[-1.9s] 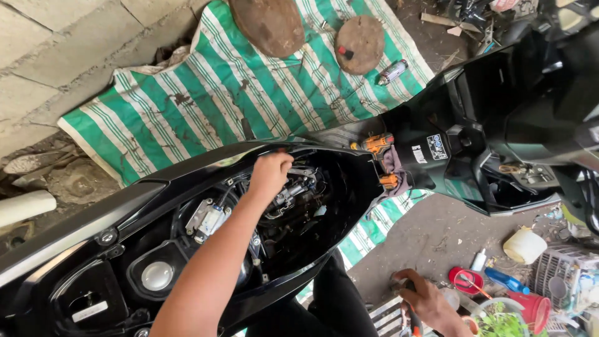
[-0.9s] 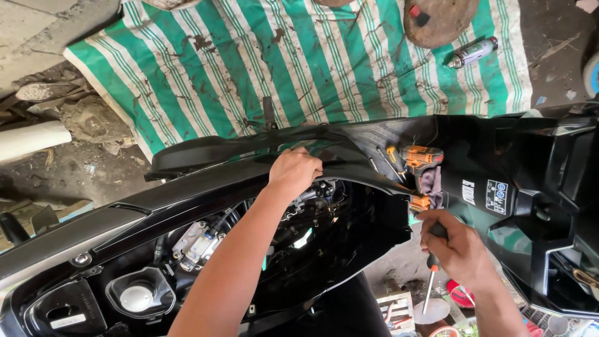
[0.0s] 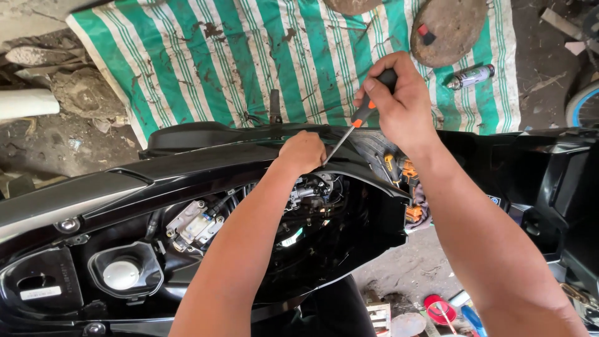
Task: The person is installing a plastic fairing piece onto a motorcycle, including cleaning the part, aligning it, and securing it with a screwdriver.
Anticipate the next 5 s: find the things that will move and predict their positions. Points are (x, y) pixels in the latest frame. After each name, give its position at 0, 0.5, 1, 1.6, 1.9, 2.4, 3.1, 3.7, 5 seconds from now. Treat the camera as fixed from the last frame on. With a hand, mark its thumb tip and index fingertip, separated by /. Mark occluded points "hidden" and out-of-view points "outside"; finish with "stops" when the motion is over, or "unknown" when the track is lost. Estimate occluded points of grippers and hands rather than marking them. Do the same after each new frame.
orange and black screwdriver: (358, 122) (359, 122) (358, 121) (340, 130) (335, 132) (337, 127) (335, 126) (343, 121) (343, 122)
left hand: (316, 158)/(323, 163) (316, 158)/(323, 165) (318, 159)/(322, 164) (316, 162)/(322, 165) (315, 162)/(319, 168) (318, 162)/(324, 165) (315, 161)/(323, 165) (333, 158)/(335, 151) (337, 157)/(337, 150)
right hand: (370, 79)/(373, 75) (373, 80)/(376, 76) (372, 77)/(375, 73) (343, 95)/(346, 88) (336, 99)/(339, 93) (340, 91)/(344, 84) (333, 92)/(343, 85) (351, 77)/(358, 74) (349, 75)/(368, 72)

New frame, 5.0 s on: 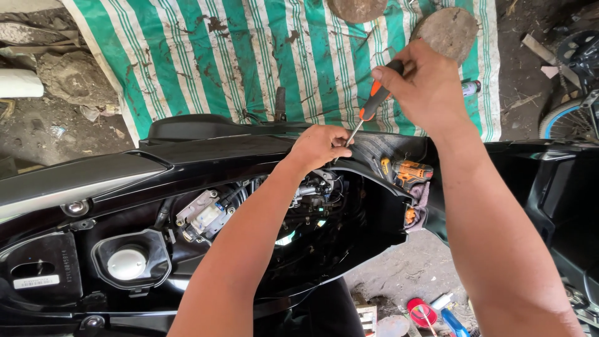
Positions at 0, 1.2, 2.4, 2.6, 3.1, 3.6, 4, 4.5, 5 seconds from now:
orange and black screwdriver: (365, 115) (369, 115) (366, 113) (366, 103) (368, 104) (367, 109) (361, 115) (362, 114) (356, 119)
left hand: (349, 152)/(349, 146) (348, 150)/(346, 145) (342, 146)/(347, 142) (346, 151)/(346, 141) (339, 148)/(346, 142) (342, 154)/(344, 150) (335, 153)/(346, 148) (341, 154)/(346, 147) (343, 155)/(343, 150)
right hand: (377, 70)/(393, 68) (387, 74)/(402, 70) (387, 77)/(392, 59) (378, 64)/(388, 45) (384, 57)/(382, 39) (388, 59)/(378, 50) (386, 64)/(370, 54) (380, 69)/(373, 63) (349, 79)/(371, 74)

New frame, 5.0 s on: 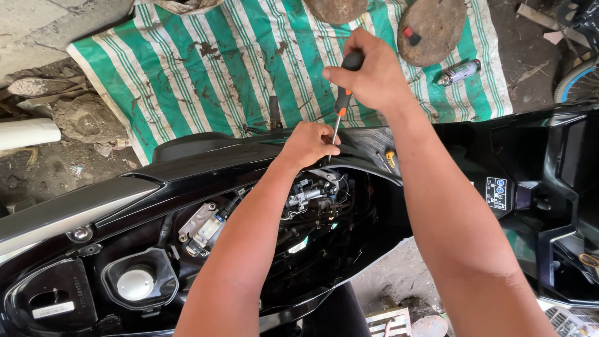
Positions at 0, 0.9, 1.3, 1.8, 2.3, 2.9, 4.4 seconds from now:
orange and black screwdriver: (341, 110) (336, 110) (337, 114) (334, 128) (412, 226) outside outside
left hand: (339, 152)/(338, 146) (337, 150)/(338, 149) (336, 150)/(339, 151) (334, 151)/(338, 153) (357, 215)/(365, 204) (339, 320)/(338, 322) (335, 286)/(339, 279)
right hand: (326, 72)/(347, 63) (330, 60)/(327, 68) (326, 59)/(331, 76) (337, 44)/(337, 69) (468, 221)/(443, 218) outside outside

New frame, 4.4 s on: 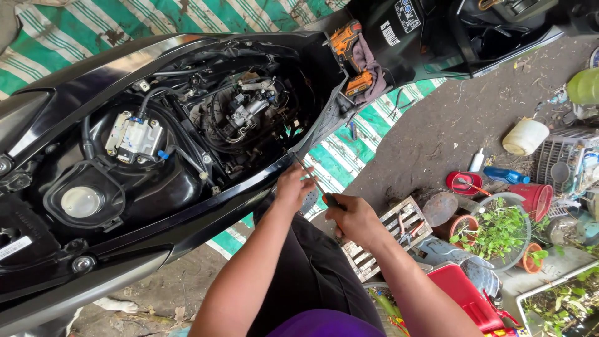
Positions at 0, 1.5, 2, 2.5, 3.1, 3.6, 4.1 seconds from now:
orange and black screwdriver: (326, 197) (284, 147) (84, 54) (68, 55) (75, 77) (81, 106) (85, 38)
left hand: (299, 166)/(303, 161) (284, 129)/(294, 135) (93, 43)/(71, 17) (77, 51)/(56, 32) (85, 74)/(62, 61) (63, 94)/(108, 108) (101, 37)/(84, 29)
right hand: (332, 212)/(333, 200) (277, 182)/(293, 150) (331, 41)/(336, 50) (330, 70)/(330, 65) (286, 33)/(295, 48) (292, 45)/(303, 62) (283, 27)/(282, 29)

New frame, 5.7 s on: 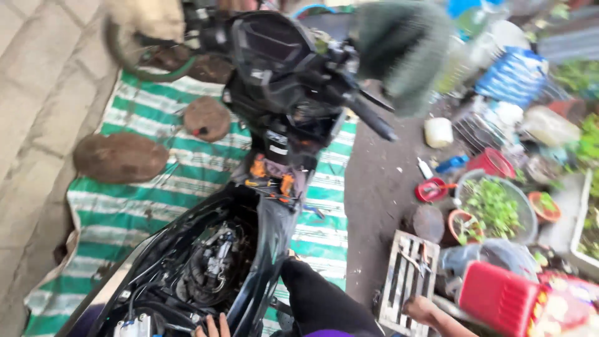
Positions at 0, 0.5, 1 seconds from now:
right hand: (407, 309)/(403, 313) (418, 329)/(414, 325) (473, 263)/(464, 262)

